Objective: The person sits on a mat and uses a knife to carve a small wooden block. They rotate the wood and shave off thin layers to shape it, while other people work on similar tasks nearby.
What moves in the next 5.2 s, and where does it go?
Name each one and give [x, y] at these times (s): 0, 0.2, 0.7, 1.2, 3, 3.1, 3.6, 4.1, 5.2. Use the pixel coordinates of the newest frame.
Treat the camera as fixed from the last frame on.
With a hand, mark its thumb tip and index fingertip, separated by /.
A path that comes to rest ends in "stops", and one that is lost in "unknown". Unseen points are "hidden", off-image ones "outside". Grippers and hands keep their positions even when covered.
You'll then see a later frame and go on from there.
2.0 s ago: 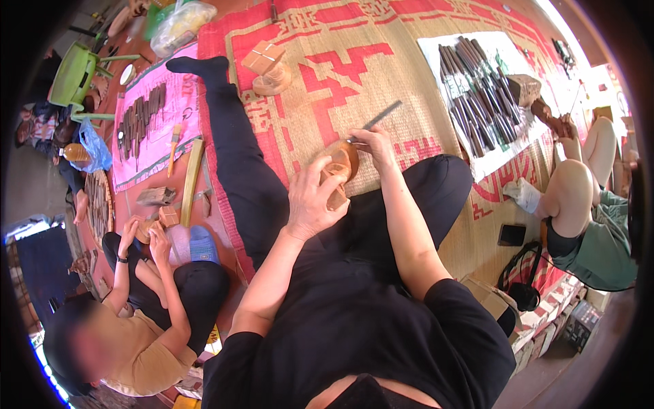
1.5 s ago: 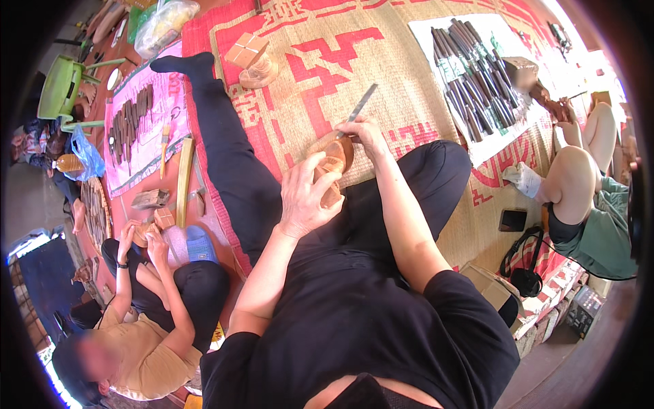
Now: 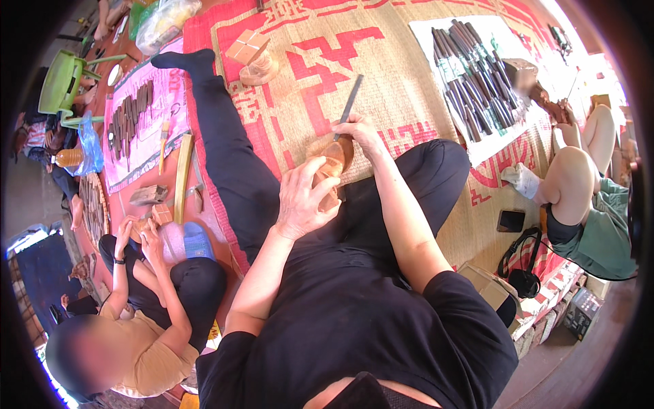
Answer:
carved wooden figurine: hidden [330, 166] [330, 165] [311, 161] [308, 156] [308, 155] [302, 147] [312, 148] [325, 144]
flat steel carving knife: [348, 105] [368, 100] [364, 100] [378, 102] [330, 112] [334, 110] [337, 111] [345, 109] [369, 106]
right hand: [338, 125]/[339, 124] [348, 118]/[349, 118] [348, 118]/[352, 119] [358, 113]/[367, 118] [325, 128]/[322, 124] [325, 130]/[325, 125] [330, 134]/[329, 125] [339, 123]/[343, 126] [365, 118]/[363, 115]

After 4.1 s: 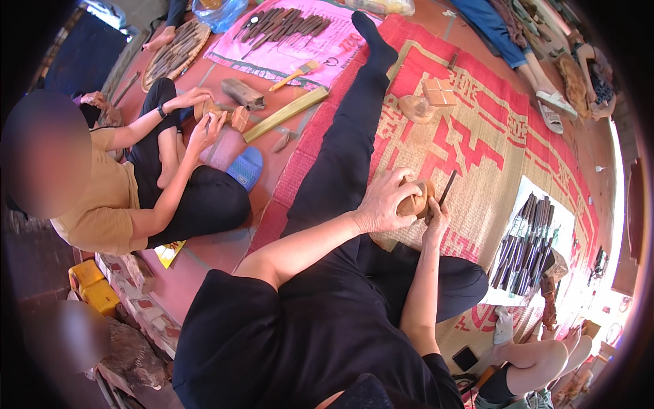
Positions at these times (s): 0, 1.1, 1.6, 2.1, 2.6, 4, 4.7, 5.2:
flat steel carving knife: [445, 193] [455, 205] [463, 207] [458, 204] [454, 204] [452, 200] [457, 197] [457, 197]
small piece of sandpaper: [283, 140] [283, 140] [283, 140] [283, 140] [283, 140] [283, 140] [288, 124] [494, 190]
left hand: [410, 216]/[417, 193] [445, 224]/[452, 204] [302, 194]/[298, 187] [285, 234]/[293, 226] [287, 237]/[293, 235] [293, 190]/[290, 184] [293, 127]/[289, 127] [480, 191]/[483, 183]
right hand: [432, 198]/[432, 202] [444, 208]/[444, 205] [454, 209]/[458, 208] [451, 208]/[454, 207] [449, 208]/[451, 208] [461, 218]/[470, 214] [460, 218]/[467, 214] [480, 209]/[488, 201]

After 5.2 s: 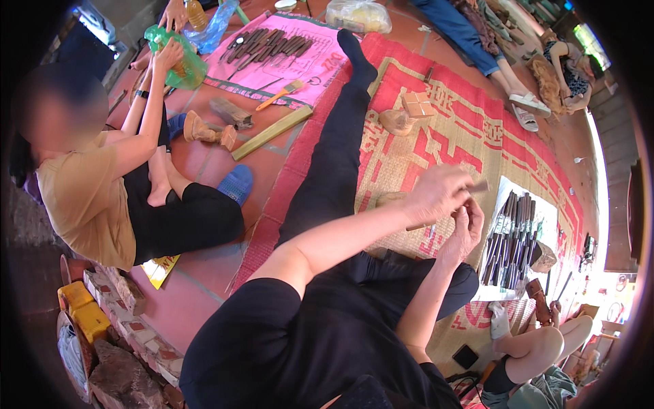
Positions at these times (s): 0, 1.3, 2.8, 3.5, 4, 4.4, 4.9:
small piece of sandpaper: [475, 188] [452, 206] [440, 203] [440, 206] [437, 204] [444, 202] [442, 207]
left hand: [463, 191]/[465, 183] [441, 201]/[446, 198] [438, 188]/[438, 192] [435, 199]/[432, 197] [429, 198]/[427, 198] [436, 201]/[441, 191] [436, 197]/[438, 193]
right hand: [464, 210]/[471, 201] [454, 214]/[456, 210] [436, 211]/[440, 210] [441, 213]/[447, 208] [441, 214]/[448, 209] [442, 213]/[448, 208] [454, 217]/[455, 212]

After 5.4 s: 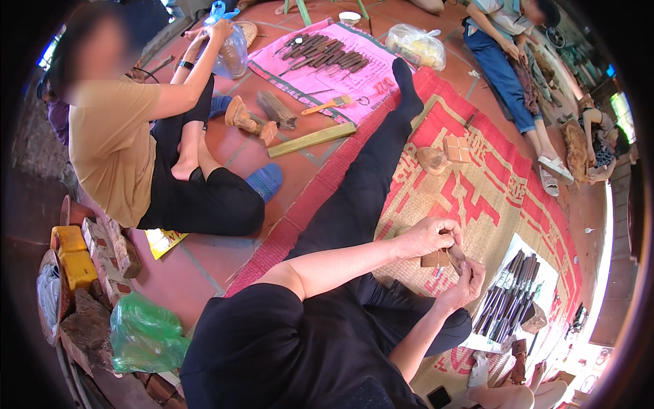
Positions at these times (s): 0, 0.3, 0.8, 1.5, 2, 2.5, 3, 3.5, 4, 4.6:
carved wooden figurine: [429, 256] [429, 256] [429, 256] [429, 256] [440, 250] [433, 231] [428, 224] stops
small piece of sandpaper: [457, 256] [457, 249] [452, 252] [452, 262] [440, 256] [440, 255] [438, 255] [436, 254] [432, 251] [428, 247]
left hand: [452, 244]/[458, 244] [450, 234]/[456, 234] [453, 239]/[456, 237] [435, 264]/[451, 247] [428, 263]/[449, 239] [430, 222]/[436, 192] [427, 195]/[425, 178] [430, 196]/[424, 178] [428, 193]/[428, 186] [429, 200]/[429, 192]
right hand: [466, 265]/[467, 261] [456, 260]/[466, 251] [448, 258]/[456, 249] [450, 262]/[454, 260] [440, 257]/[440, 254] [440, 256]/[442, 253] [439, 256]/[442, 251] [436, 255]/[440, 250] [430, 253]/[434, 246] [423, 249]/[428, 245]

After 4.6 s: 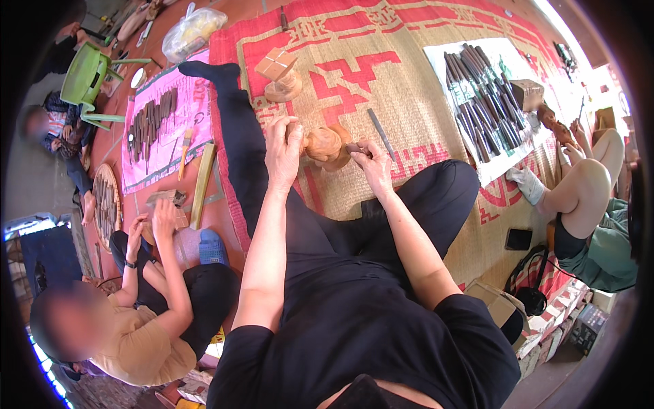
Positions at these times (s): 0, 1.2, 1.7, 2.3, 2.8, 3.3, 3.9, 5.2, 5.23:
small piece of sandpaper: [357, 149] [328, 161] [325, 165] [318, 135] [313, 144] [314, 148] [321, 133] [316, 160] [329, 146]
right hand: [354, 156]/[355, 148] [328, 167]/[321, 160] [326, 173]/[318, 168] [324, 144]/[317, 137] [319, 152]/[311, 143] [319, 157]/[312, 147] [322, 150]/[312, 140] [326, 167]/[314, 160] [331, 160]/[318, 151]

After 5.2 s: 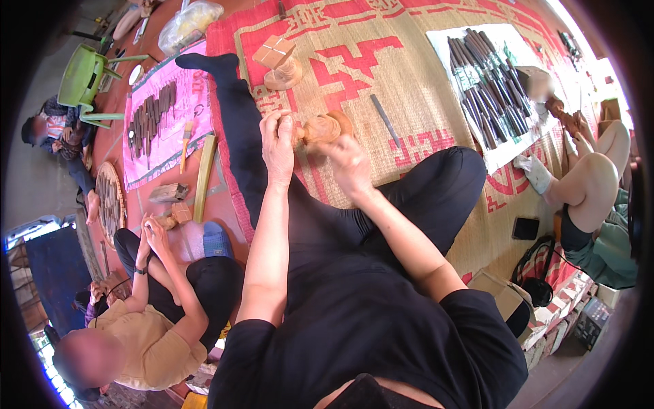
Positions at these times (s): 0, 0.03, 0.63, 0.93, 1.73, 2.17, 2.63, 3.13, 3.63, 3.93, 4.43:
carved wooden figurine: [316, 131] [315, 131] [326, 132] [326, 131] [315, 134] [324, 135] [333, 128] [328, 130] [328, 130] [327, 131] [332, 137]
small piece of sandpaper: [320, 147] [333, 134] [316, 154] [323, 133] [327, 128] [336, 133] [345, 148] [333, 156] [329, 148] [326, 153] [347, 124]
left hand: [288, 120]/[288, 112] [288, 120]/[288, 113] [306, 119]/[303, 111] [313, 121]/[308, 113] [293, 123]/[292, 116] [307, 118]/[300, 112] [330, 115]/[319, 108] [316, 116]/[308, 108] [312, 114]/[305, 107] [311, 117]/[305, 110] [337, 126]/[323, 112]
right hand: [330, 155]/[318, 147] [335, 148]/[322, 139] [319, 170]/[313, 154] [323, 141]/[319, 125] [328, 137]/[324, 119] [340, 152]/[328, 132] [337, 156]/[327, 139] [331, 167]/[320, 154] [334, 161]/[324, 145] [330, 161]/[319, 144] [339, 142]/[333, 131]

